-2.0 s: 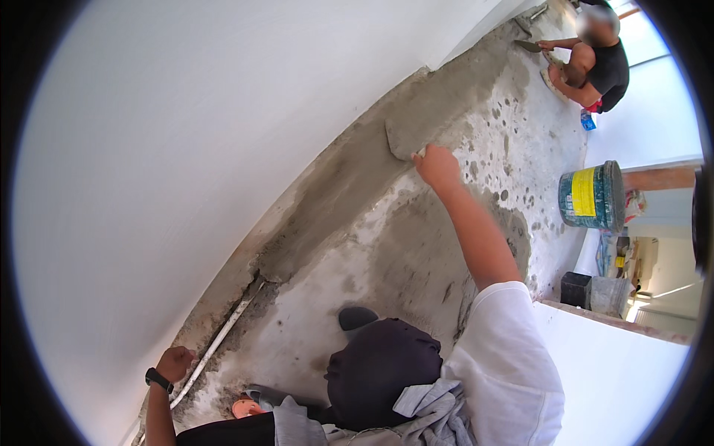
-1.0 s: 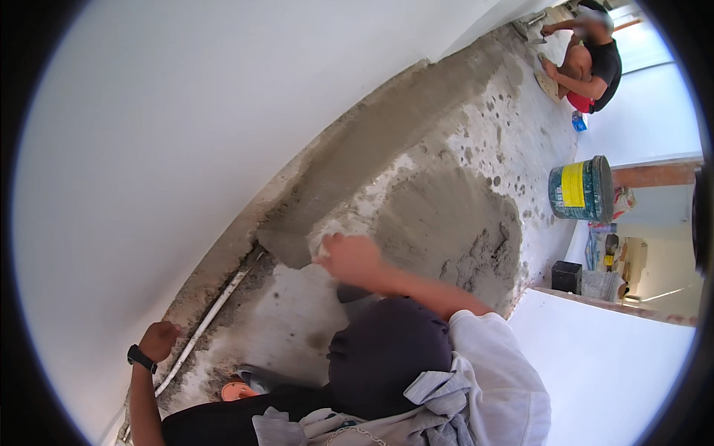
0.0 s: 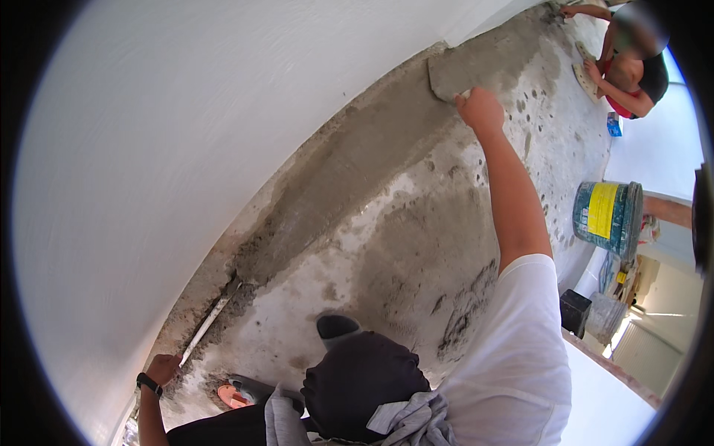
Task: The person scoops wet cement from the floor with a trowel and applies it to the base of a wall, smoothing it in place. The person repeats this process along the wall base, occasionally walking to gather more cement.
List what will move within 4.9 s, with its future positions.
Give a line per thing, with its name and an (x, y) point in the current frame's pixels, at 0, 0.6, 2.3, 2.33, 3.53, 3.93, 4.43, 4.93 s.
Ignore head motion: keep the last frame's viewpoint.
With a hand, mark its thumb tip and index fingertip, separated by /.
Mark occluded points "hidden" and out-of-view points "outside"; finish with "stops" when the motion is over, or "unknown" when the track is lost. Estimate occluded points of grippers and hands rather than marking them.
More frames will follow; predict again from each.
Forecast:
metal trowel with pale handle: (443, 80) (378, 129) (241, 296) (243, 293) (351, 231) (287, 279) (346, 236) (298, 290)
left hand: (179, 355)/(178, 372) (175, 348)/(175, 364) (171, 350)/(169, 368) (171, 350)/(169, 367) (167, 357)/(163, 366) (177, 366)/(165, 370) (177, 378)/(171, 380) (171, 374)/(167, 381)
right hand: (457, 98)/(472, 100) (398, 148)/(417, 146) (269, 320)/(267, 307) (273, 317)/(270, 305) (345, 273)/(364, 268) (301, 314)/(319, 304) (330, 272)/(351, 269) (324, 322)/(330, 310)

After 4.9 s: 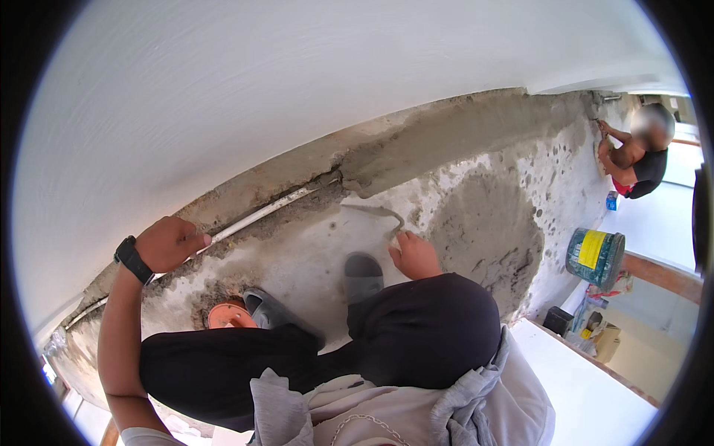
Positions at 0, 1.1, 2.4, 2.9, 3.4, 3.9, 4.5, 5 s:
metal trowel with pale handle: (377, 212) (409, 163) (359, 198) (428, 140) (355, 177) (364, 180) (351, 184) (471, 306)
left hand: (207, 239)/(185, 253) (197, 241)/(174, 258) (194, 237)/(171, 251) (185, 244)/(166, 262) (189, 239)/(168, 253) (189, 242)/(170, 260) (183, 235)/(164, 250) (194, 246)/(186, 250)
right hand: (391, 249)/(400, 239) (421, 178)/(435, 180) (379, 215)/(393, 212) (435, 156)/(448, 163) (374, 195)/(391, 194) (374, 198)/(389, 203) (359, 212)/(372, 206) (458, 317)/(463, 322)

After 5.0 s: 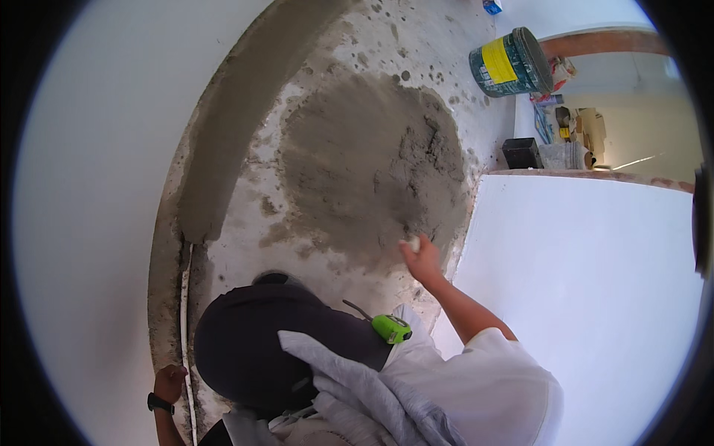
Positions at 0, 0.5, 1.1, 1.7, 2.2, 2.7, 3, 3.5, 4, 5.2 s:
metal trowel with pale handle: (408, 221) (414, 219) (413, 195) (309, 226) (200, 261) (180, 419) outside outside outside outside
left hand: (181, 372)/(181, 378) (166, 357)/(166, 368) (189, 386)/(186, 392) (248, 399)/(246, 397) (255, 421)/(260, 419) outside (428, 443)/(436, 432) outside outside outside
right hand: (402, 243)/(415, 240) (420, 234)/(421, 241) (429, 209)/(428, 214) (345, 193)/(352, 197) (223, 258)/(222, 238) (186, 423)/(177, 409) outside outside outside outside

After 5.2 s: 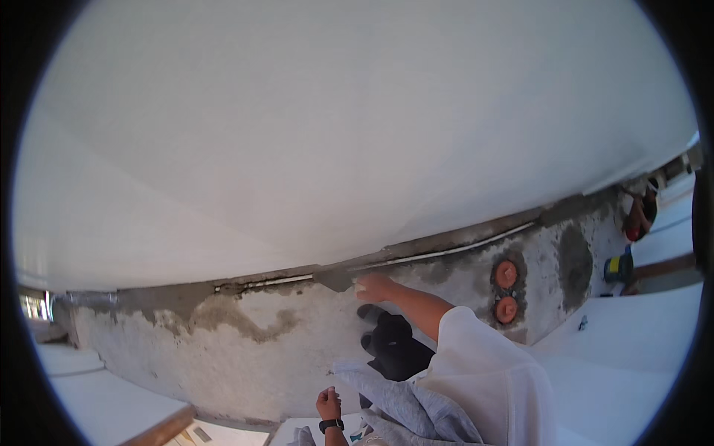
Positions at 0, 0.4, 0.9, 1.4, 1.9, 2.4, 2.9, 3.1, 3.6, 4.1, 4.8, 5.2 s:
metal trowel with pale handle: (338, 280) (482, 273) (579, 299) (572, 299) (568, 286) (563, 296) (574, 277) (577, 278) (586, 285) (549, 301) (379, 300) (273, 281)
left hand: (330, 388)/(333, 390) (386, 341)/(381, 336) (564, 294)/(554, 290) (566, 295)/(561, 292) (574, 284)/(569, 281) (571, 282)/(567, 279) (569, 281)/(565, 279) (569, 279)/(566, 277) (596, 246)/(593, 245) (595, 266)/(592, 265) (544, 344)/(538, 341) (377, 380)/(372, 376)
right hand: (358, 296)/(361, 286) (484, 297)/(485, 291) (577, 302)/(568, 313) (569, 296)/(566, 301) (569, 290)/(568, 294) (562, 293)/(559, 296) (571, 274)/(570, 276) (575, 275)/(573, 277) (585, 279)/(578, 283) (555, 285)/(547, 283) (404, 290)/(406, 284) (291, 282)/(295, 282)

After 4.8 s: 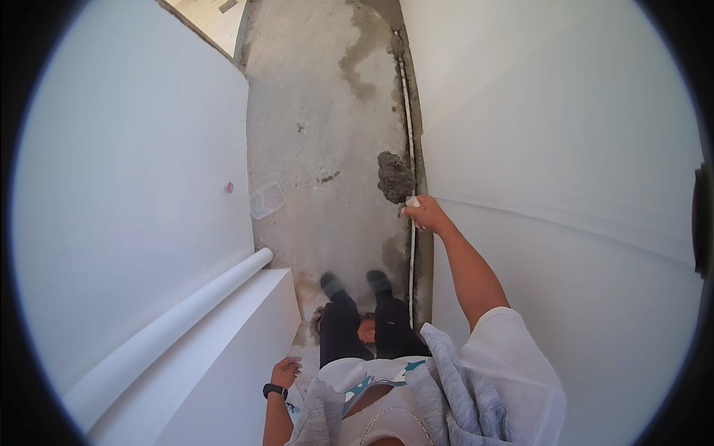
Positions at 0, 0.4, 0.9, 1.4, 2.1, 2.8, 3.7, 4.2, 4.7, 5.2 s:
metal trowel with pale handle: (397, 182) (413, 84) (413, 66) (414, 119) (384, 394) (316, 407) (330, 379) (313, 409) (321, 407) (327, 395)
left hand: (294, 367)/(299, 361) (304, 164)/(308, 160) (353, 123)/(353, 126) (347, 176)/(345, 180) (390, 232)/(387, 226) (417, 397)/(418, 393) (394, 394)/(394, 389) (398, 380)/(397, 375) (387, 377)/(387, 373) (392, 376)/(391, 372)
right hand: (405, 211)/(410, 214) (412, 100)/(412, 105) (397, 77)/(403, 78) (397, 126)/(404, 133) (368, 389)/(361, 387) (320, 402)/(317, 394) (339, 380)/(342, 379) (317, 404)/(312, 403) (319, 403)/(317, 403) (330, 391)/(327, 391)

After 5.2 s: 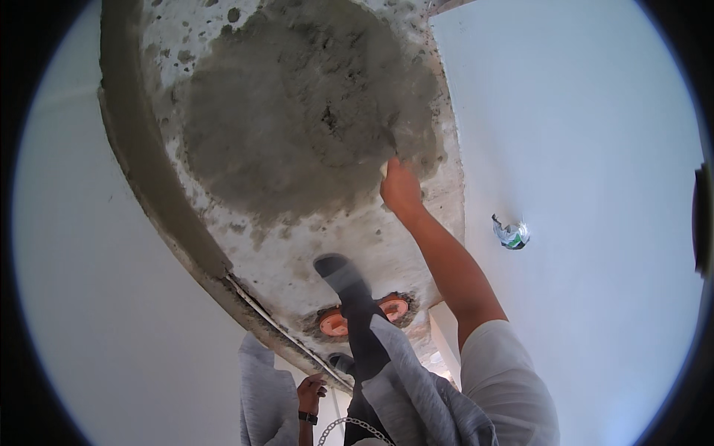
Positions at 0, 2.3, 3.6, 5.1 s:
metal trowel with pale handle: (389, 139) (322, 422) (366, 394) (481, 403)
left hand: (318, 381)/(320, 376) (421, 418)/(418, 414) (452, 393)/(452, 388) (394, 432)/(395, 430)
right hand: (388, 178)/(393, 170) (346, 421)/(346, 419) (370, 392)/(366, 392) (466, 403)/(472, 396)

